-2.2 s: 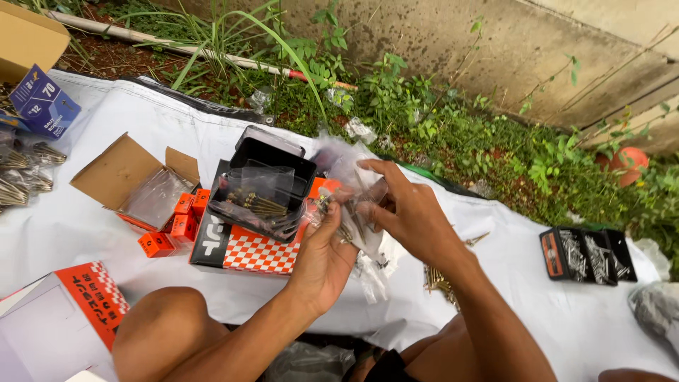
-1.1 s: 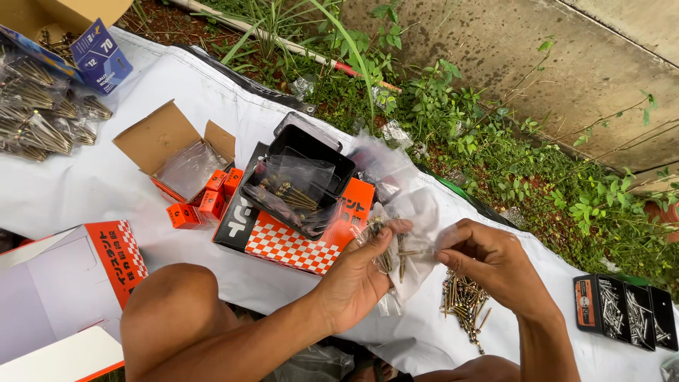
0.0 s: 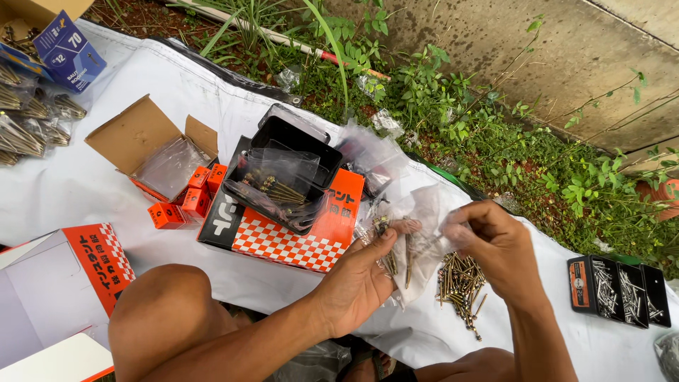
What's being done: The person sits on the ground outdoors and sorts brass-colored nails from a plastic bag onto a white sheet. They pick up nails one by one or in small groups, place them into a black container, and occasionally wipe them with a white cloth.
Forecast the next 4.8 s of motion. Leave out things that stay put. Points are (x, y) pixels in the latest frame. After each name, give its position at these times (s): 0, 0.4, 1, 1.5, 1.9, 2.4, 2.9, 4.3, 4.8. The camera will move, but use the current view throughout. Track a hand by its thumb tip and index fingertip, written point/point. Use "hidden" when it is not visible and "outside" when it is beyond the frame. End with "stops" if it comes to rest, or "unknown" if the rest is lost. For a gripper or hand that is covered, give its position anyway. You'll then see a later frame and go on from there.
white cloth: (422, 244) (419, 249) (417, 246) (417, 246) (425, 257) (436, 260) (435, 261) (407, 238) (412, 249)
clear bag of brass nails: (384, 242) (380, 242) (385, 245) (383, 243) (390, 251) (397, 253) (401, 249) (379, 231) (378, 238)
long brass nail: hidden hidden hidden (476, 208) (492, 223) (443, 254) hidden hidden hidden
left hand: (393, 231)/(414, 226) (391, 231)/(409, 225) (389, 229)/(414, 220) (390, 231)/(416, 221) (401, 244)/(419, 234) (411, 257)/(428, 239) (411, 252)/(426, 236) (387, 226)/(402, 212) (390, 235)/(402, 221)
right hand: (448, 230)/(450, 223) (441, 226)/(444, 225) (440, 230)/(445, 233) (500, 197)/(506, 189) (528, 212)/(549, 222) (460, 239)/(464, 233) (502, 231)/(456, 236) (417, 243)/(426, 208) (441, 225)/(444, 214)

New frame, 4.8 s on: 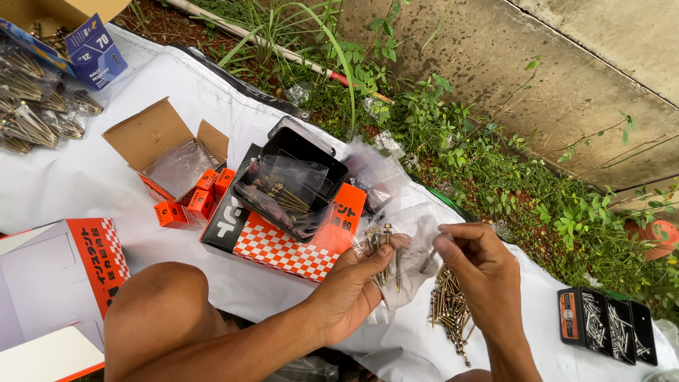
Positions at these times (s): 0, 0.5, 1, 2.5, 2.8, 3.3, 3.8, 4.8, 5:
white cloth: (410, 265) (410, 270) (424, 276) (411, 278) (412, 274) (415, 268) (411, 271) (419, 279) (423, 281)
clear bag of brass nails: (378, 253) (382, 247) (392, 253) (384, 247) (384, 246) (390, 252) (396, 261) (394, 256) (394, 263)
long brass nail: hidden hidden hidden hidden hidden (460, 242) (456, 260) hidden hidden
left hand: (390, 250)/(401, 238) (392, 247)/(406, 236) (403, 255)/(421, 243) (395, 243)/(416, 228) (394, 245)/(412, 226) (400, 255)/(419, 236) (406, 263)/(429, 250) (402, 260)/(429, 243) (404, 264)/(429, 256)
right hand: (439, 244)/(441, 234) (435, 245)/(436, 246) (441, 259)/(448, 260) (429, 259)/(432, 246) (439, 254)/(442, 243) (490, 236)/(501, 236) (482, 233)/(488, 231) (444, 246)/(447, 240) (480, 226)/(482, 219)

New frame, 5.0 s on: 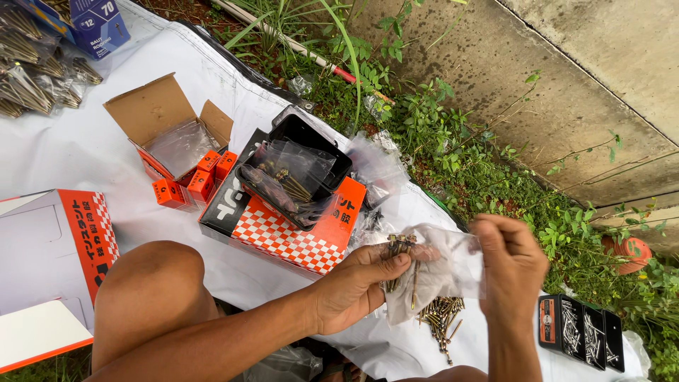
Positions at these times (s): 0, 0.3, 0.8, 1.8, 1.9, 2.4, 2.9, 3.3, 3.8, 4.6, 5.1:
white cloth: (424, 276) (412, 270) (417, 269) (425, 286) (428, 284) (424, 289) (422, 291) (402, 258) (412, 252) (414, 228) (420, 299)
clear bag of brass nails: (397, 257) (391, 253) (395, 252) (401, 262) (401, 262) (402, 264) (403, 265) (378, 239) (382, 239) (375, 224) (398, 260)
long brass nail: hidden (512, 261) (498, 248) (418, 271) hidden hidden hidden hidden hidden hidden hidden
long brass nail: hidden hidden hidden hidden hidden hidden hidden (426, 263) (461, 228) (427, 290) hidden
left hand: (407, 259)/(431, 253) (405, 255)/(422, 245) (405, 258)/(420, 248) (411, 266)/(420, 255) (412, 268)/(421, 258) (412, 275)/(429, 267) (413, 272)/(430, 267) (391, 233)/(403, 227) (395, 238)/(409, 228) (386, 218)/(405, 214) (409, 264)/(427, 260)
right hand: (479, 227)/(481, 220) (553, 243)/(563, 250) (536, 233)/(549, 250) (462, 266)/(434, 256) (470, 260)/(447, 248) (455, 253)/(442, 245) (445, 264)/(435, 258) (449, 246)/(442, 243) (483, 227)/(489, 228) (451, 279)/(453, 268) (432, 258)/(424, 253)

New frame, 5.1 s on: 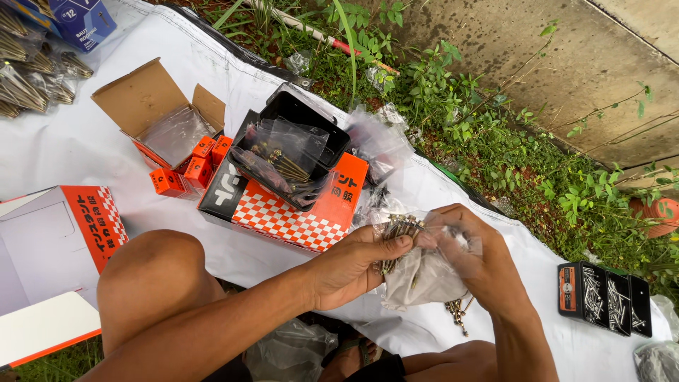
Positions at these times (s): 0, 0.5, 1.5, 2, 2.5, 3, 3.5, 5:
white cloth: (422, 276) (423, 240) (414, 202) (403, 189) (423, 237) (431, 254) (422, 264) (415, 310)
clear bag of brass nails: (398, 238) (385, 215) (376, 207) (361, 190) (394, 226) (398, 238) (395, 240) (274, 164)
long brass nail: hidden hidden hidden (375, 245) (549, 225) (461, 235) (430, 253) hidden
left hand: (409, 241)/(429, 236) (397, 215)/(418, 209) (386, 202)/(401, 187) (373, 183)/(390, 169) (404, 231)/(424, 217) (410, 246)/(427, 234) (407, 248)/(424, 234) (416, 304)/(425, 300)
right hand: (435, 233)/(427, 229) (451, 220)/(467, 220) (406, 231)/(420, 238) (367, 289)/(371, 274) (602, 227)/(598, 215) (490, 225)/(498, 221) (455, 240)/(459, 234) (295, 144)/(276, 121)

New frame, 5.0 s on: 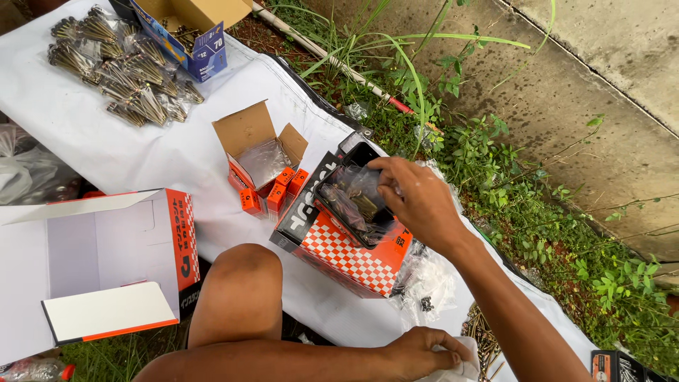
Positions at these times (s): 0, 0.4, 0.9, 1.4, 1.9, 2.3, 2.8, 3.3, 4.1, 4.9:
white cloth: (456, 363) (457, 364) (459, 353) (463, 349) (466, 348) (466, 346) (452, 329) hidden hidden (450, 282)
left hand: (458, 357)/(467, 354) (459, 353)/(467, 351) (458, 348)/(469, 346) (461, 344)/(471, 340) (463, 343)/(474, 340) (462, 342)/(474, 339) (446, 316)/(464, 314) (453, 320)/(452, 310) unknown
right hand: (382, 190)/(372, 169) (382, 197)/(363, 168) (380, 192)/(384, 189) (360, 209)/(354, 196) (364, 175)/(361, 175) (382, 211)/(383, 186) (373, 209)/(379, 200) (275, 132)/(262, 126) (257, 123)/(249, 123) (462, 196)/(455, 184)

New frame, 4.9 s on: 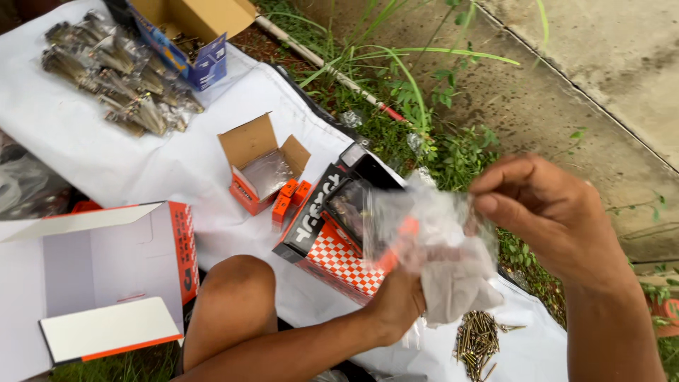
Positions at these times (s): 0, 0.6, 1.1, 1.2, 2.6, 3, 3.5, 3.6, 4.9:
white cloth: (456, 281) (449, 265) (450, 258) (453, 260) (451, 261) (447, 270) (460, 274) (462, 272) (465, 279)
empty clear plastic bag: (424, 228) (462, 248) (456, 251) (457, 253) (457, 252) (451, 259) (467, 268) stops
left hand: (425, 246)/(458, 251) (447, 253)/(443, 253) (444, 248)/(443, 242) (448, 255)/(444, 247) (445, 252)/(440, 252) (443, 251)/(443, 254) (454, 258)/(447, 256) (454, 258)/(447, 256) (447, 261)/(442, 257)
right hand: (478, 203)/(470, 192) (514, 264)/(500, 227) (494, 267)/(496, 256) (491, 264)/(491, 260) (485, 277)/(489, 265) (487, 267)/(483, 268) (485, 298)/(485, 282) (476, 310)/(477, 283) (471, 327)/(468, 303)

